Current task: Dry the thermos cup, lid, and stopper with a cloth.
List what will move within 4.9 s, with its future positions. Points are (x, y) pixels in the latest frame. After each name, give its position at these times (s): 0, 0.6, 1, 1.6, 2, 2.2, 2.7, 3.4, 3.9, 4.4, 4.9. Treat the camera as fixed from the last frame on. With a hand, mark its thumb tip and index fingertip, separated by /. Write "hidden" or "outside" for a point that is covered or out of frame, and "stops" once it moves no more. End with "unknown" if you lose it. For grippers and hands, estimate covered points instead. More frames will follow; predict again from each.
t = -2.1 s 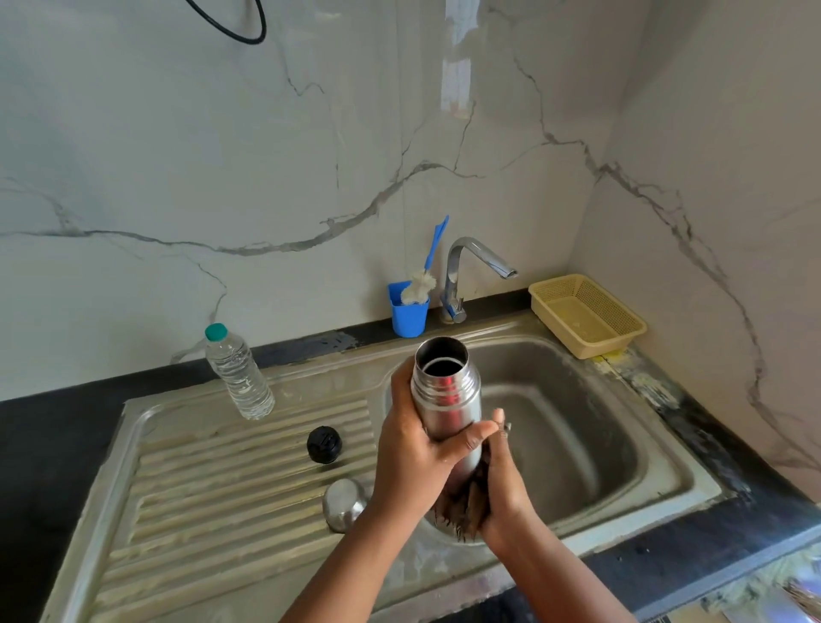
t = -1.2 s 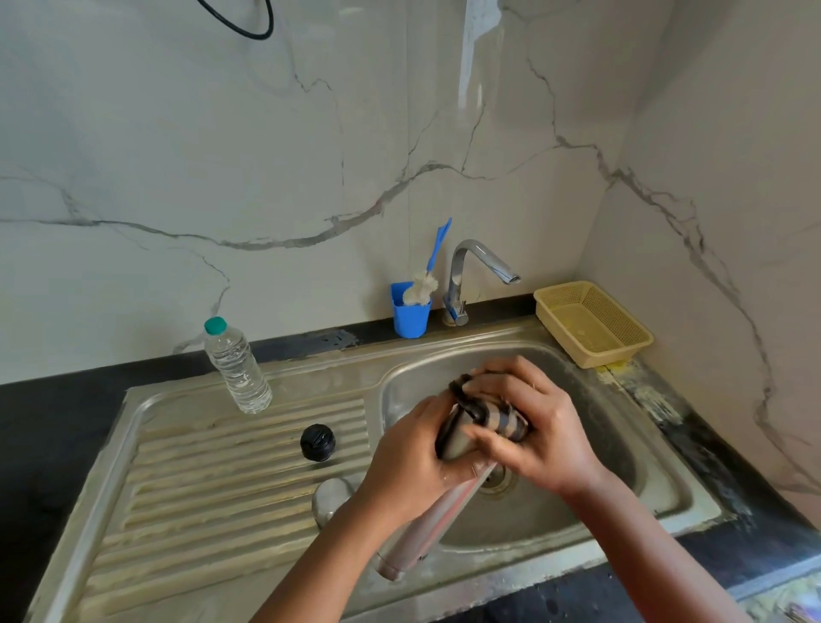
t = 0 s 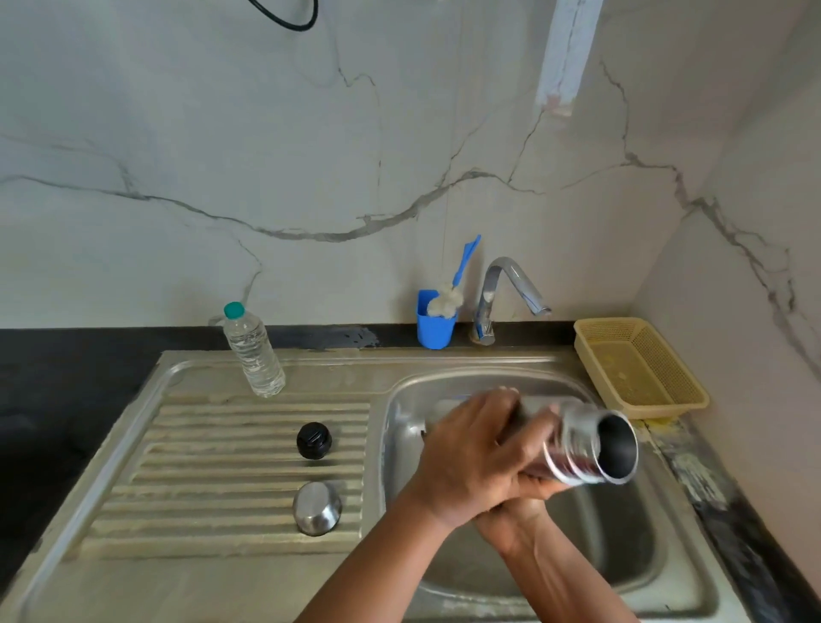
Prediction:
stainless steel thermos flask: (539, 434) (416, 428) (257, 410) (217, 446) (218, 457) stops
brown and black checked cloth: (487, 490) (502, 453) (530, 423) (494, 473) (488, 489) (488, 490) (490, 500) (526, 521) (483, 462) (533, 464) (557, 468)
black thermos stopper: (313, 439) (313, 439) (313, 439) (313, 439) (313, 439) (313, 439) (313, 439) (363, 427) (416, 425) (488, 422) (513, 439)
left hand: (571, 472)/(546, 403) (442, 466)/(445, 404) (267, 391)/(204, 359) (236, 429)/(184, 405) (234, 448)/(181, 424) (234, 447)/(179, 423) (323, 465)/(292, 433) (379, 422)/(372, 405) (468, 420)/(491, 436) (500, 435)/(484, 410) (508, 443)/(498, 413)
right hand: (467, 440)/(485, 432) (560, 388)/(479, 400) (539, 405)/(522, 391) (497, 455)/(486, 454) (492, 470)/(483, 470) (493, 472)/(485, 470) (496, 482)/(486, 482) (532, 500)/(522, 502) (511, 478)/(478, 442) (546, 463)/(522, 450) (566, 455)/(534, 434)

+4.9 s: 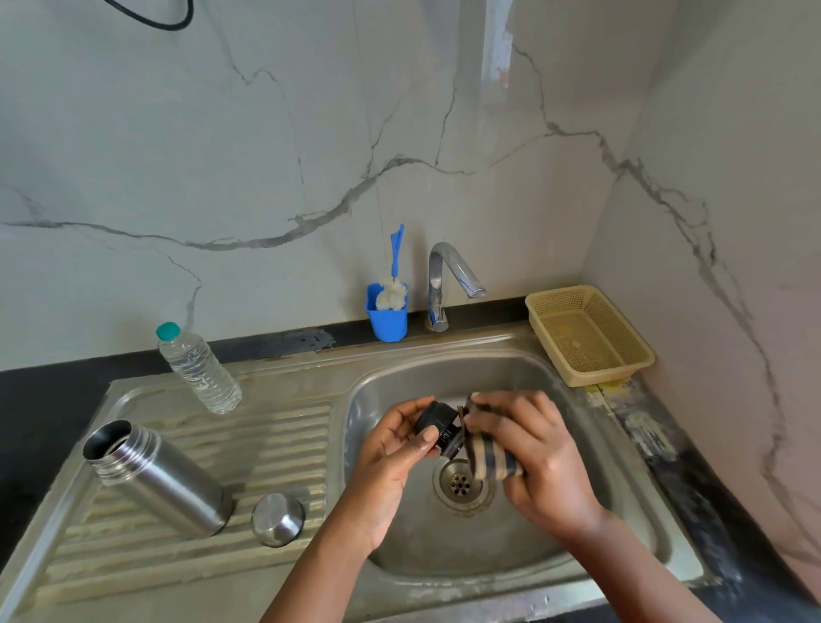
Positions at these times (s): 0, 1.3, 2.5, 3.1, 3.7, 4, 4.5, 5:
brown and black checked cloth: (489, 450) (485, 441) (475, 477) (468, 477) (475, 465) (478, 473) (468, 477) (477, 503)
black thermos stopper: (440, 428) (440, 425) (434, 441) (434, 451) (434, 448) (433, 446) (427, 465) (438, 447)
left hand: (438, 431)/(435, 401) (460, 462)/(440, 406) (448, 452)/(436, 412) (449, 438)/(453, 419) (436, 435)/(451, 432) (443, 452)/(440, 402) (441, 447)/(445, 428) (461, 471)/(454, 414)
right hand: (496, 435)/(466, 419) (489, 433)/(475, 409) (468, 460)/(458, 447) (464, 466)/(457, 440) (454, 461)/(456, 429) (460, 457)/(458, 432) (454, 467)/(450, 442) (460, 450)/(441, 446)

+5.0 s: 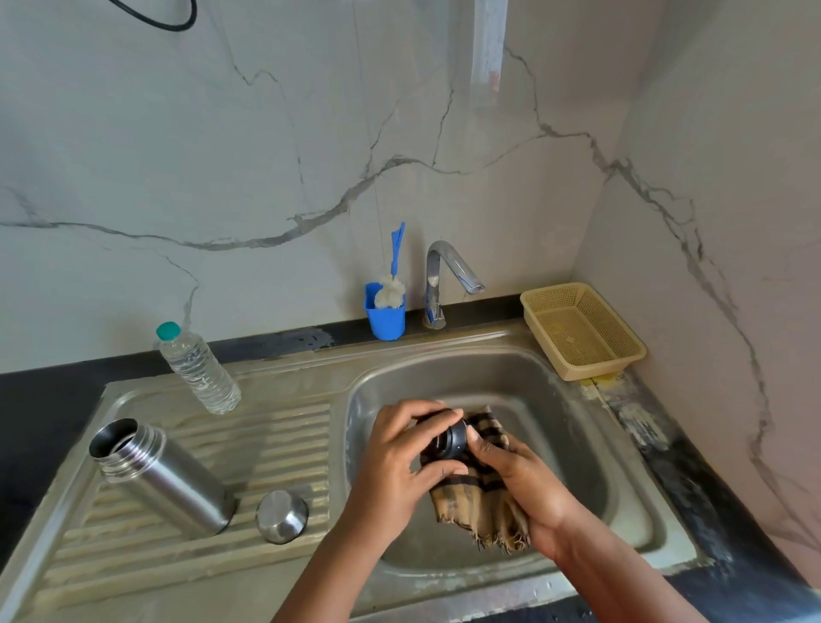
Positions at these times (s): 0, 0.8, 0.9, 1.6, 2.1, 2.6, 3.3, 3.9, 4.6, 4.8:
brown and black checked cloth: (482, 491) (442, 467) (465, 448) (470, 453) (474, 439) (462, 458) (451, 439) (436, 469) (454, 479) (446, 485)
black thermos stopper: (444, 437) (415, 436) (424, 438) (429, 445) (435, 430) (411, 419) (413, 440) (389, 411) (426, 437) (413, 431)
left hand: (466, 460)/(458, 405) (441, 452)/(436, 408) (450, 464)/(434, 406) (450, 466)/(423, 382) (461, 461)/(411, 390) (442, 456)/(382, 392) (443, 470)/(389, 398) (405, 428)/(405, 405) (441, 461)/(423, 407) (416, 461)/(412, 406)
right hand: (465, 439)/(446, 437) (458, 463)/(427, 443) (475, 441)/(448, 420) (487, 452)/(453, 421) (479, 431)/(457, 403) (459, 443)/(439, 419) (458, 431)/(427, 405) (440, 455)/(413, 433) (447, 445)/(428, 429) (449, 456)/(428, 439)

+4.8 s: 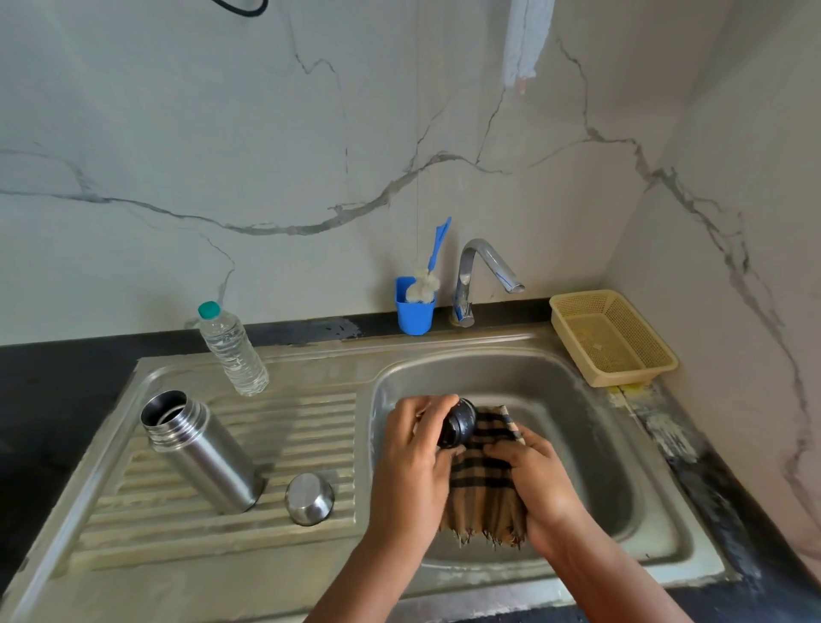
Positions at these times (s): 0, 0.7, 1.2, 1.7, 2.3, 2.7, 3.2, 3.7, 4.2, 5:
brown and black checked cloth: (485, 478) (500, 491) (496, 501) (490, 507) (509, 473) (471, 451) (496, 441) (484, 427) (481, 432) (512, 410)
black thermos stopper: (455, 423) (313, 418) (304, 436) stops
steel thermos cup lid: (309, 498) (309, 498) (309, 498) (313, 488) (436, 428) (452, 427) (472, 427) (468, 424) (464, 421) (484, 406)
left hand: (454, 453)/(457, 398) (324, 431)/(307, 399) (322, 449)/(290, 411) (334, 492)/(301, 467) (425, 430)/(432, 441) (452, 440)/(474, 432) (464, 431)/(484, 424) (458, 425)/(477, 418) (458, 412)/(480, 408) (459, 410)/(475, 406)
right hand: (488, 450)/(468, 432) (511, 473)/(492, 452) (505, 482)/(490, 463) (495, 487)/(483, 469) (513, 449)/(501, 429) (491, 449)/(456, 434) (506, 450)/(478, 413) (482, 442)/(460, 424) (480, 435)/(468, 408) (465, 436)/(495, 388)

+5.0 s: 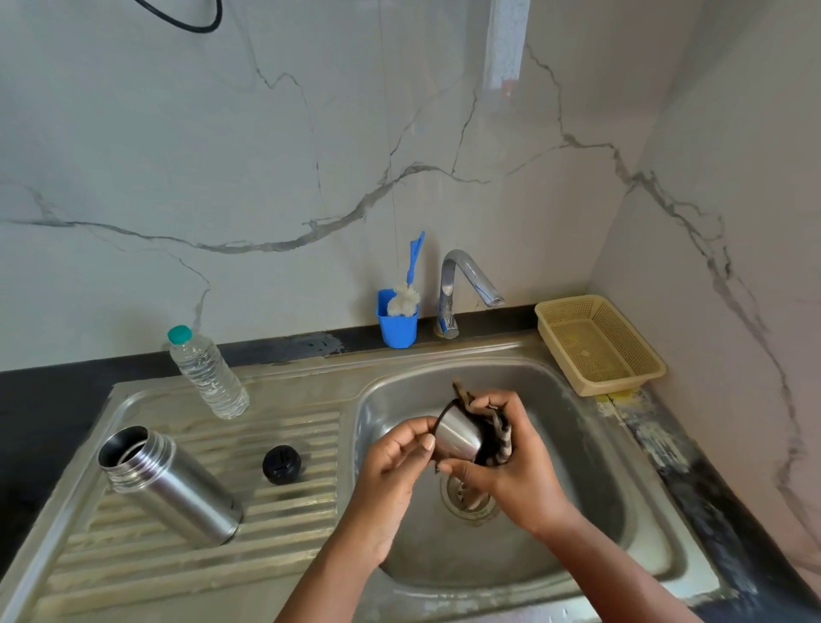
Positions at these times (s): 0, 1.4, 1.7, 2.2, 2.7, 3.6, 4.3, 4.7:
brown and black checked cloth: (490, 434) (490, 451) (485, 486) (482, 514) (487, 482) (454, 482) (440, 469) (455, 467)
steel thermos cup lid: (458, 434) (465, 449) (461, 441) (469, 454) (404, 485) (422, 480) (408, 480) (411, 475)
left hand: (436, 435)/(453, 430) (449, 463)/(468, 450) (453, 480)/(475, 452) (460, 495)/(483, 472) (414, 453)/(401, 476) (444, 514)/(419, 462) (413, 456)/(412, 465) (423, 474)/(416, 452)
right hand: (443, 463)/(472, 411) (454, 450)/(474, 428) (476, 431)/(454, 432) (496, 440)/(449, 450) (500, 468)/(495, 445) (452, 462)/(443, 459) (436, 474)/(419, 456) (429, 480)/(454, 445)

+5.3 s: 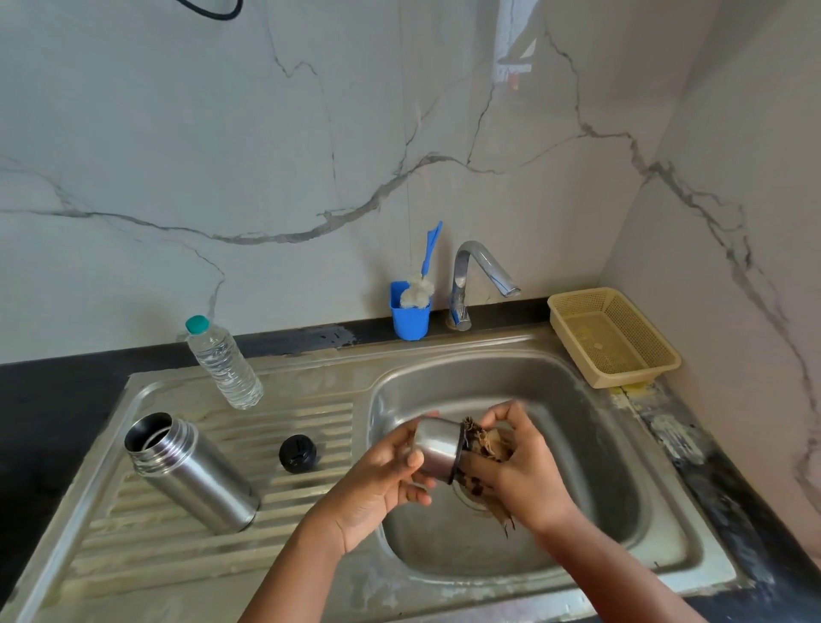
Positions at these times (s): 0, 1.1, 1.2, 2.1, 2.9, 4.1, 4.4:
brown and black checked cloth: (486, 456) (469, 485) (463, 466) (474, 462) (478, 470) (516, 446) (457, 464)
steel thermos cup lid: (439, 448) (430, 476) (425, 477) (451, 485) (440, 482) (444, 458) (446, 449)
left hand: (432, 458)/(439, 423) (441, 456)/(435, 449) (436, 438)/(439, 469) (455, 448)/(468, 471) (409, 425)/(469, 515) (422, 445)/(429, 455) (442, 459)/(455, 462)
right hand: (456, 461)/(482, 429) (442, 492)/(450, 480) (447, 491)/(449, 468) (470, 467)/(461, 436) (463, 473)/(457, 447) (513, 432)/(517, 425) (478, 475)/(470, 455)

